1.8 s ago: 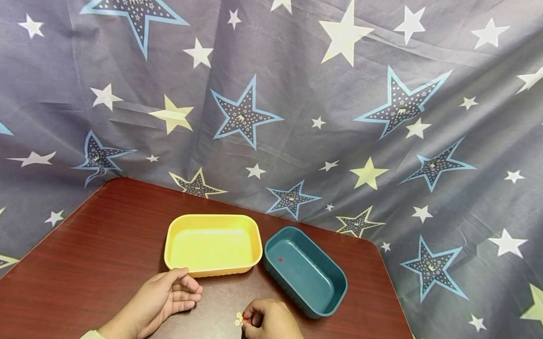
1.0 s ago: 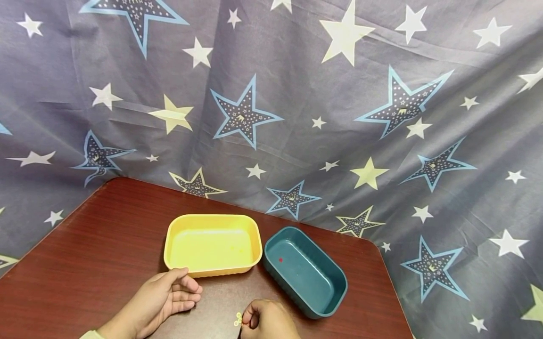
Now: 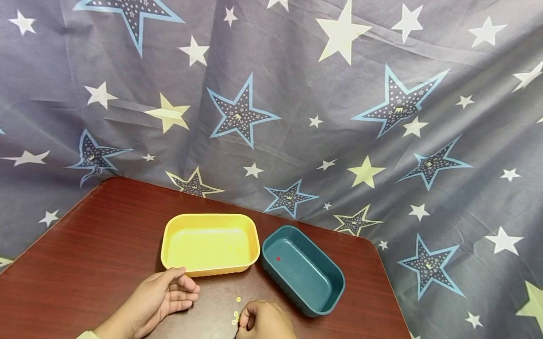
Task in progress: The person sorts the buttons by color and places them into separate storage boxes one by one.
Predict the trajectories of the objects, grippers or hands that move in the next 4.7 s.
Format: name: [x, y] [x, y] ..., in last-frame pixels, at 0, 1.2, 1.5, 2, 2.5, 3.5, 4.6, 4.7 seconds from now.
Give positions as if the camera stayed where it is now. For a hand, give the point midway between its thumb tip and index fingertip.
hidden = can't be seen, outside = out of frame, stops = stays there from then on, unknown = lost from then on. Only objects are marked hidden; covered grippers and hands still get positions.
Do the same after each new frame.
small red button: hidden hidden hidden [247, 319] [256, 308] [276, 274] [287, 244] [287, 244]
right hand: [240, 328] [241, 328] [243, 323] [245, 316] [253, 304] [273, 270] [283, 246] [282, 245]

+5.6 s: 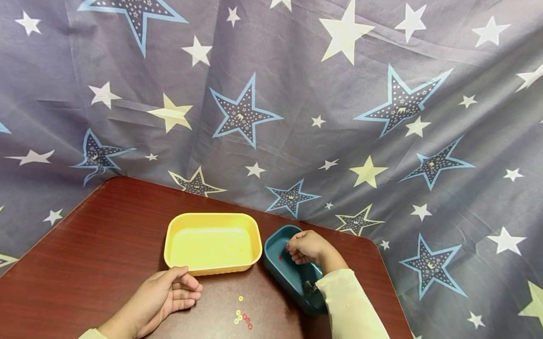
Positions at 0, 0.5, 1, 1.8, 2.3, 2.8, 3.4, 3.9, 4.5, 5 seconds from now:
small red button: [287, 250] [283, 260] stops

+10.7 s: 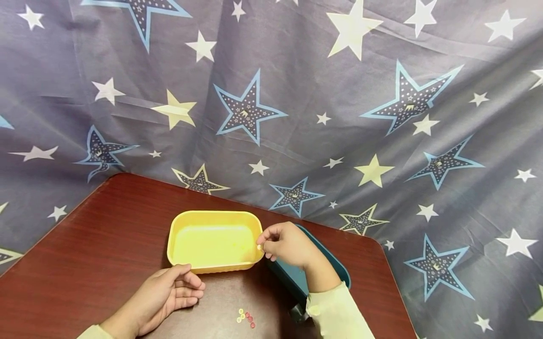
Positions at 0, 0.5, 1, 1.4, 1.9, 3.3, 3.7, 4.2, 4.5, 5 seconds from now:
small yellow button: [259, 247] [254, 233] [251, 241] [248, 248] stops
right hand: [254, 245] [249, 231] [247, 231] [254, 238] [252, 275] [237, 311] [241, 312] stops

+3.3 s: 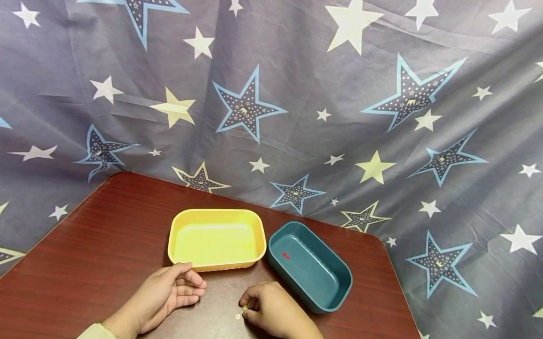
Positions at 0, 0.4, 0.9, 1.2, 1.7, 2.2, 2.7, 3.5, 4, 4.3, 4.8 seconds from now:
small yellow button: hidden hidden hidden hidden hidden hidden [250, 305] [256, 283] [260, 265] [261, 249] [256, 231]
right hand: [238, 309] [242, 310] [242, 312] [243, 310] [244, 313] [247, 312] [246, 304] [251, 283] [254, 265] [255, 247] [251, 228]

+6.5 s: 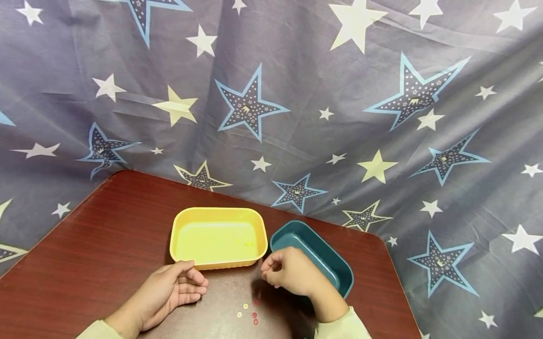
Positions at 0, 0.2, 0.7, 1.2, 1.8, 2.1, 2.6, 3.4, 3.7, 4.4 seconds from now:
small red button: [256, 302] [256, 302] [256, 302] hidden hidden hidden hidden hidden [261, 297] [273, 283]

